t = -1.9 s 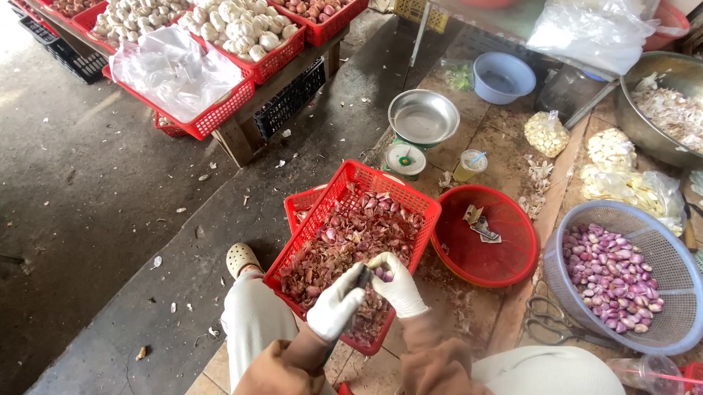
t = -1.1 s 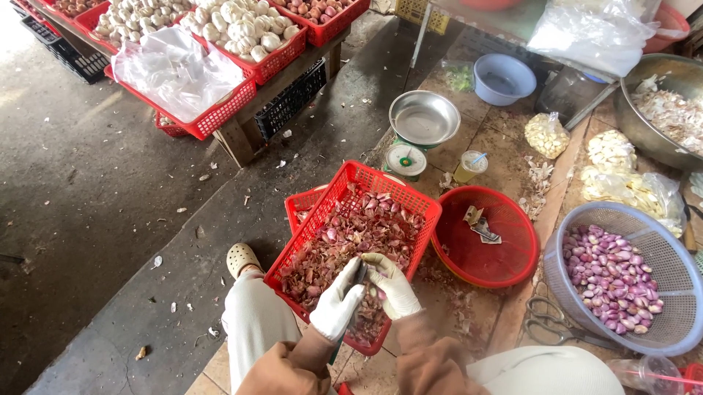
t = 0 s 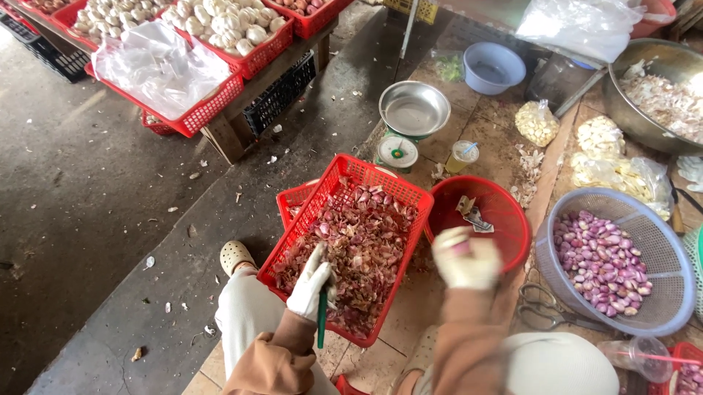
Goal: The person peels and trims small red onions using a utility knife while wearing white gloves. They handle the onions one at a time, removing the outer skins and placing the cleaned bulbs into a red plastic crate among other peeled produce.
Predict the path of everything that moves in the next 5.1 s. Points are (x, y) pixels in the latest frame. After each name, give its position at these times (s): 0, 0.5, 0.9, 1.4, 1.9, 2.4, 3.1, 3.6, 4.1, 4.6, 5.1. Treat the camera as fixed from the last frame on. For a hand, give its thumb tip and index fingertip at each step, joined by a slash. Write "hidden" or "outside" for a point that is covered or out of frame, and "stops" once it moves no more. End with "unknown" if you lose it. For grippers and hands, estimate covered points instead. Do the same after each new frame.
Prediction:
green-handled utility knife: (323, 302) (325, 294) (318, 293) (326, 296) (354, 312) (341, 296) (343, 317) (351, 312) (347, 312) (338, 308) (342, 310)
left hand: (327, 267)/(321, 244) (330, 268)/(319, 245) (322, 265)/(314, 244) (333, 270)/(327, 245) (363, 279)/(360, 266) (351, 271)/(348, 260) (359, 288)/(359, 255) (367, 289)/(368, 271) (360, 288)/(363, 270) (348, 276)/(345, 259) (353, 276)/(352, 258)
right hand: (474, 244)/(471, 230) (379, 249)/(375, 236) (359, 281)/(357, 278) (406, 266)/(409, 252) (406, 270)/(415, 256) (413, 310)/(413, 285) (373, 269)/(370, 262) (371, 271)/(374, 269) (360, 274)/(359, 256) (368, 270)/(367, 257) (362, 276)/(365, 269)

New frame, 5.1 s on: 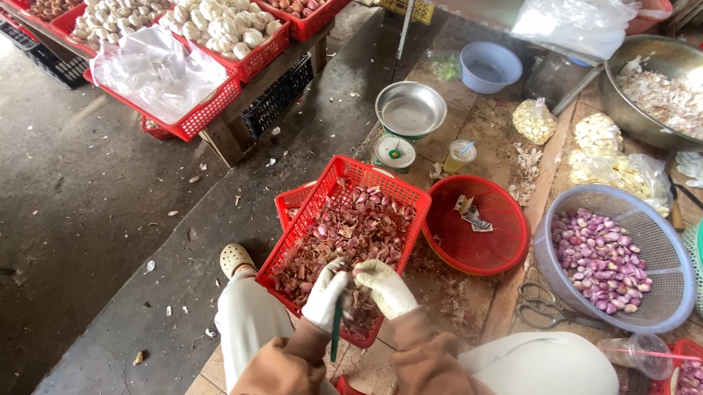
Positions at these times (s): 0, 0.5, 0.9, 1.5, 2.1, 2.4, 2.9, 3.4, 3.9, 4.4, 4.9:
green-handled utility knife: (338, 312) (350, 297) (339, 318) (330, 308) (347, 304) (337, 315) (334, 319) (334, 315) (343, 319) stops
small purple shallot: hidden hidden hidden (358, 285) (368, 271) (359, 272) (359, 269) (359, 273) (360, 276) (363, 263) (362, 264)
left hand: (349, 277)/(348, 260) (363, 293)/(355, 263) (350, 287)/(354, 257) (340, 275)/(330, 251) (362, 293)/(355, 261) (355, 287)/(359, 271) (349, 289)/(353, 256) (345, 281)/(349, 262) (359, 292)/(360, 271) (358, 293)/(357, 262) (355, 291)/(352, 261)
right hand: (359, 278)/(361, 270) (365, 277)/(368, 263) (366, 271)/(362, 257) (356, 287)/(354, 282) (366, 270)/(365, 265) (361, 271)/(362, 267) (363, 270)/(360, 265) (360, 273)/(362, 270) (358, 275)/(354, 265) (364, 271)/(361, 256) (363, 270)/(362, 256)

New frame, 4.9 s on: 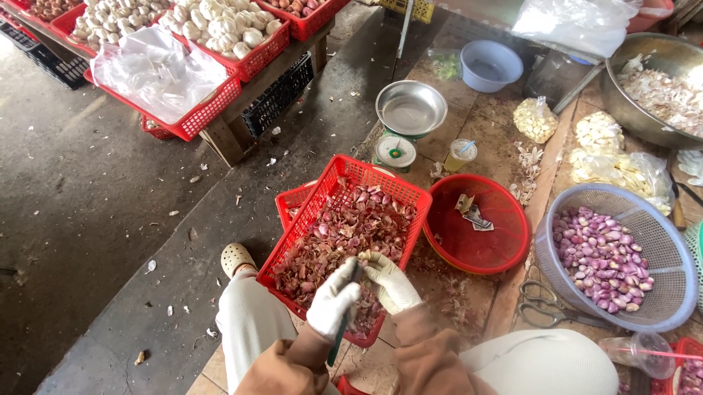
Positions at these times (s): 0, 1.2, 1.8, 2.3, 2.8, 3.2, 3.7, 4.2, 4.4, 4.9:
green-handled utility knife: (345, 314) (342, 312) (337, 323) (336, 323) (335, 323) (336, 323) (336, 321) (334, 318) (331, 311) (330, 309)
small purple shallot: (364, 263) (361, 265) (361, 264) (361, 266) (360, 266) (362, 265) (361, 263) (357, 263) (359, 267) (376, 280)
left hand: (357, 290)/(353, 260) (355, 288)/(351, 257) (349, 290)/(357, 260) (350, 289)/(355, 259) (349, 289)/(355, 259) (349, 289)/(355, 260) (349, 288)/(355, 258) (347, 285)/(348, 255) (339, 278)/(331, 250) (339, 276)/(332, 252)

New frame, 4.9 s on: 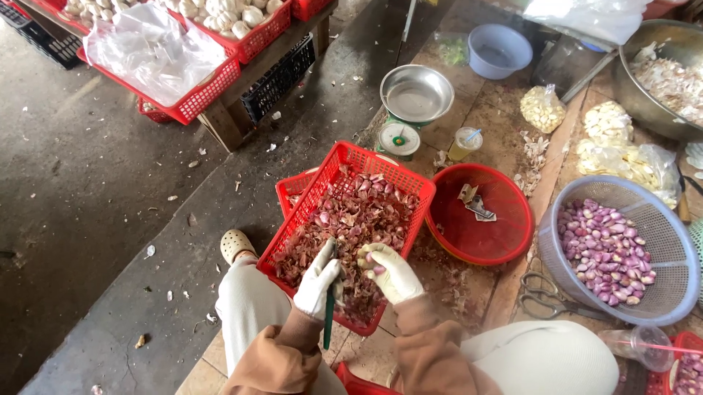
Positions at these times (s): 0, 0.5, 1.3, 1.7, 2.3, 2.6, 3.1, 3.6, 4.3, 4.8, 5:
green-handled utility knife: (331, 298) (340, 314) (340, 314) (347, 294) (325, 284) (340, 299) (346, 304) (322, 288) (330, 293) (349, 285) (350, 296)
left hand: (339, 266)/(333, 241) (362, 287)/(358, 251) (358, 284)/(356, 247) (356, 274)/(349, 248) (328, 259)/(325, 242) (355, 271)/(349, 241) (363, 282)/(355, 246) (332, 260)/(333, 237) (340, 260)/(335, 246) (363, 279)/(350, 247) (357, 275)/(351, 248)
right hand: (368, 256)/(366, 250) (368, 266)/(373, 225) (367, 257)/(372, 236) (363, 260)/(368, 258) (368, 279)/(365, 271) (361, 268)/(361, 257) (366, 253)/(363, 258) (355, 272)/(350, 262) (353, 261)/(350, 246) (366, 256)/(366, 254) (363, 258)/(360, 255)

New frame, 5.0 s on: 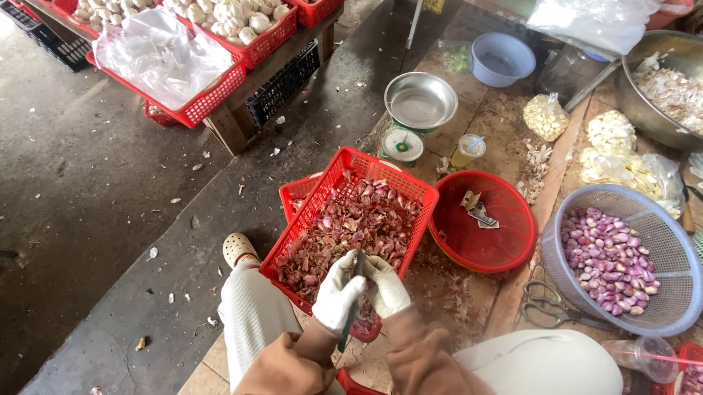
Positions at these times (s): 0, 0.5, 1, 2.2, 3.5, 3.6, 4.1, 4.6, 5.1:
left hand: (361, 280)/(355, 252) (353, 281)/(359, 257) (366, 292)/(359, 252) (363, 287)/(359, 251) (362, 286)/(360, 252) (361, 282)/(359, 251) (365, 288)/(363, 253) (361, 282)/(368, 259) (355, 282)/(361, 250)

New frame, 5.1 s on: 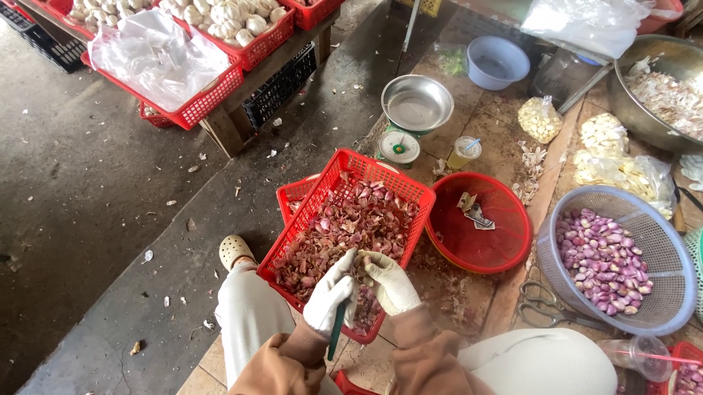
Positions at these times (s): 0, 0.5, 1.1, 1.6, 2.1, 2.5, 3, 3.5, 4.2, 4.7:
green-handled utility knife: (342, 311) (350, 308) (341, 306) (341, 313) (334, 309) (350, 296) (335, 301) (335, 301) (337, 310) (343, 298)
small purple shallot: (364, 261) (367, 263) (360, 260) (362, 262) (362, 259) (367, 264) (383, 267) hidden hidden hidden
left hand: (353, 284)/(358, 252) (362, 289)/(362, 256) (352, 279)/(351, 249) (350, 284)/(358, 252) (341, 279)/(342, 246) (360, 287)/(357, 256) (346, 273)/(337, 244) (345, 272)/(340, 245) (354, 277)/(343, 248) (358, 281)/(351, 252)
right hand: (367, 267)/(364, 254) (367, 263)/(365, 253) (364, 265)/(361, 253) (363, 263)/(360, 253) (367, 263)/(362, 252) (368, 263)/(366, 254) (382, 247)/(380, 258) (368, 267)/(363, 260) (357, 267)/(355, 254) (366, 268)/(358, 253)

